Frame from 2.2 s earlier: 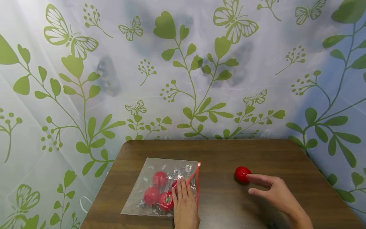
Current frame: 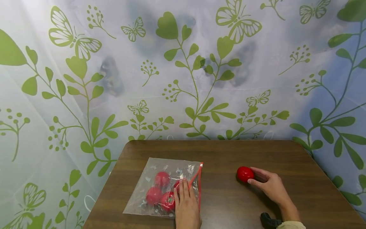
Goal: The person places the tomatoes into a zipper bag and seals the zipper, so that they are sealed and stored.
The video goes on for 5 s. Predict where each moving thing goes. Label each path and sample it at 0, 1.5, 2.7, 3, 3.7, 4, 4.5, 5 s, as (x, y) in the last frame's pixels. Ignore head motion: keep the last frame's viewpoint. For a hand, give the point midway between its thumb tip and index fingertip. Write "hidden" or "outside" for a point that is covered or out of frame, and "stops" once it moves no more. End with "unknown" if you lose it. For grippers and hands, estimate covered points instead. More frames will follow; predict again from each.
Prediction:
red tomato: (245, 175) (216, 177) (196, 187) (193, 187) (185, 187) (181, 187) (175, 188) (176, 187)
left hand: (196, 202) (196, 199) (197, 195) (196, 195) stops
right hand: (252, 175) (223, 177) (200, 187) (196, 188) (189, 187) stops

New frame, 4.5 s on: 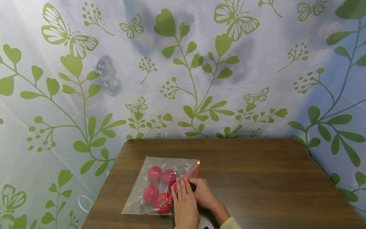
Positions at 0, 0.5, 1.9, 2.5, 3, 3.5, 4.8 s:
clear zipper bag with red seal: (164, 186) (165, 186) (172, 190) (177, 190) (178, 190) (177, 189) (188, 194)
red tomato: (175, 190) (176, 189) hidden (185, 190) (185, 190) (187, 190) (195, 191)
left hand: (193, 196) (194, 197) (193, 174) (189, 160) (196, 158) (204, 159) (190, 155)
right hand: (186, 191) (187, 190) (206, 181) (214, 198) (208, 228) (203, 225) (230, 211)

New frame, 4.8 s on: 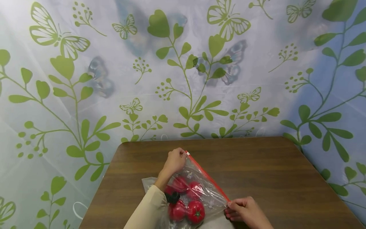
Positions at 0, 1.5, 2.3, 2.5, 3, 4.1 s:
right hand: (230, 206) (190, 154) (195, 158) (196, 160) (202, 168) (216, 188)

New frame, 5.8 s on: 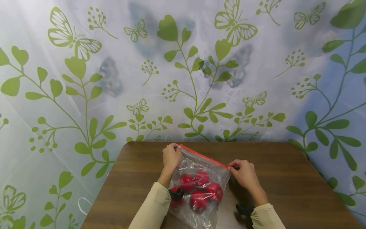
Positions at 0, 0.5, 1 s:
left hand: (182, 148) (177, 153) (177, 159)

